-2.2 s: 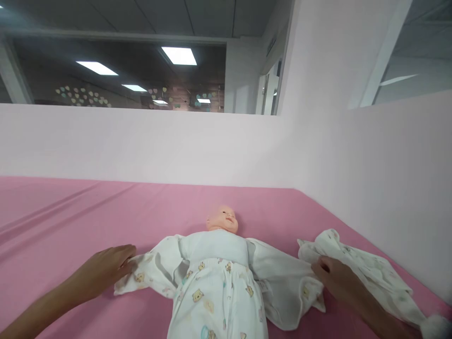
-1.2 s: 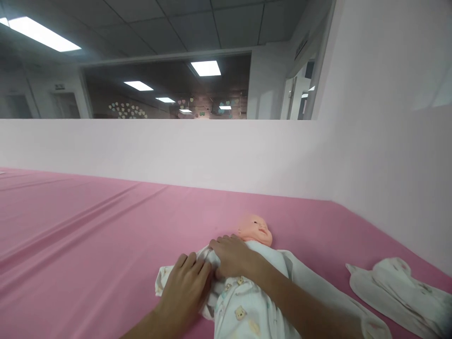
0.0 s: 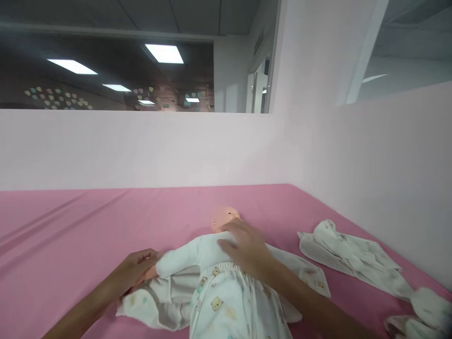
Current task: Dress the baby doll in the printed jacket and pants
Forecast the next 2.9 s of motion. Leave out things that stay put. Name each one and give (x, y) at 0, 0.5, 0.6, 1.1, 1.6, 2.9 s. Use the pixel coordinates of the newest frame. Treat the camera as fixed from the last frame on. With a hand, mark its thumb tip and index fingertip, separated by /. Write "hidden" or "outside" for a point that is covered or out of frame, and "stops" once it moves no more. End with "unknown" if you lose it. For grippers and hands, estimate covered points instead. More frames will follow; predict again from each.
white jacket with yellow bear print: (180, 292) (274, 275) (276, 277) (289, 283) (292, 290) (291, 297)
left hand: (162, 250)/(152, 270) (194, 255)/(191, 252) (230, 256)/(229, 249) (252, 261)/(252, 249) unknown
right hand: (225, 238)/(222, 235) (317, 266)/(310, 266) (318, 269)/(308, 265) (359, 253)/(350, 257) (294, 256)/(303, 259) (311, 266)/(310, 272)

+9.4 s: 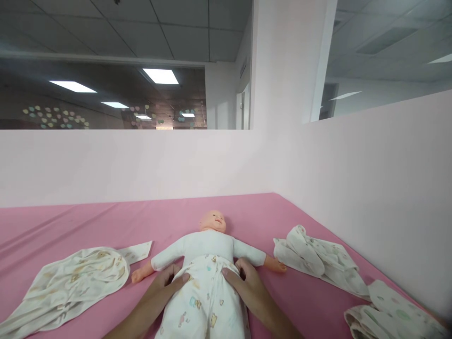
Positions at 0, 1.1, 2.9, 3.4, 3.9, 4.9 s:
white pants with yellow bear print: (205, 299) (206, 311) hidden hidden outside hidden
left hand: (189, 270)/(184, 282) (182, 309)/(183, 285) unknown
right hand: (226, 269)/(237, 275) outside/(238, 305) unknown

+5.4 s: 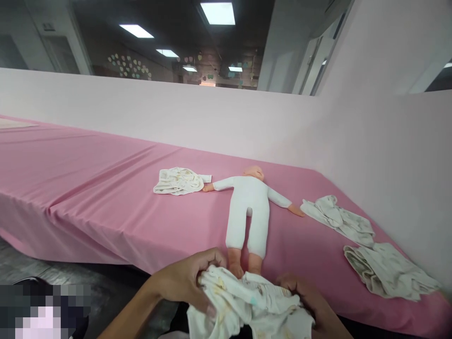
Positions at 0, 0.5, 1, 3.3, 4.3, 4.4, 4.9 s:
white pants with yellow bear print: (249, 306) (244, 294) (232, 284) (151, 205) hidden hidden hidden
white jacket with green print: (338, 219) (338, 219) (338, 219) (338, 219) (320, 172) (306, 175) (273, 194)
left hand: (208, 326)/(221, 275) (206, 251)/(219, 251) (229, 250)/(227, 246) unknown
right hand: (283, 304)/(281, 303) (302, 308)/(287, 287) (256, 277)/(253, 248) (296, 239)/(294, 233) (380, 139)/(366, 144) (379, 135)/(373, 142) (351, 184)/(340, 179)

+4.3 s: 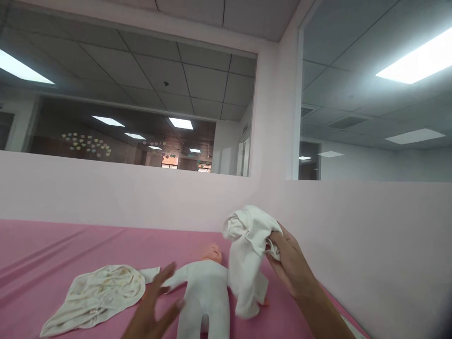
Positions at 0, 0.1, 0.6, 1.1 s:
white jacket with green print: (249, 252) (237, 260) (219, 287) (201, 306)
left hand: (177, 291)/(172, 265) (195, 287)/(188, 256) (187, 262)/(189, 268) (192, 280)/(200, 279)
right hand: (265, 228)/(262, 231) (261, 228)/(261, 232) (268, 262)/(264, 255) (224, 298)/(218, 293)

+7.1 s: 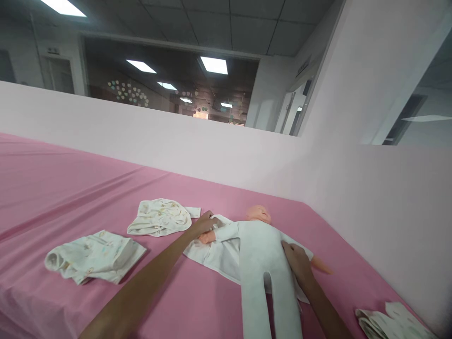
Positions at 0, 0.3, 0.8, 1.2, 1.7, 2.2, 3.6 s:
baby doll with white cloth body: hidden (265, 259) (267, 257) (265, 255) (263, 262) (263, 262) (252, 255)
white jacket with green print: (225, 252) (219, 254) (215, 248) (220, 245) (226, 244) (225, 243) (257, 263)
left hand: (218, 217)/(215, 220) (217, 223)/(213, 218) (211, 204)/(209, 204) (233, 210)/(234, 205) (202, 232)/(203, 230) (193, 217)/(196, 216) (290, 252)/(291, 243)

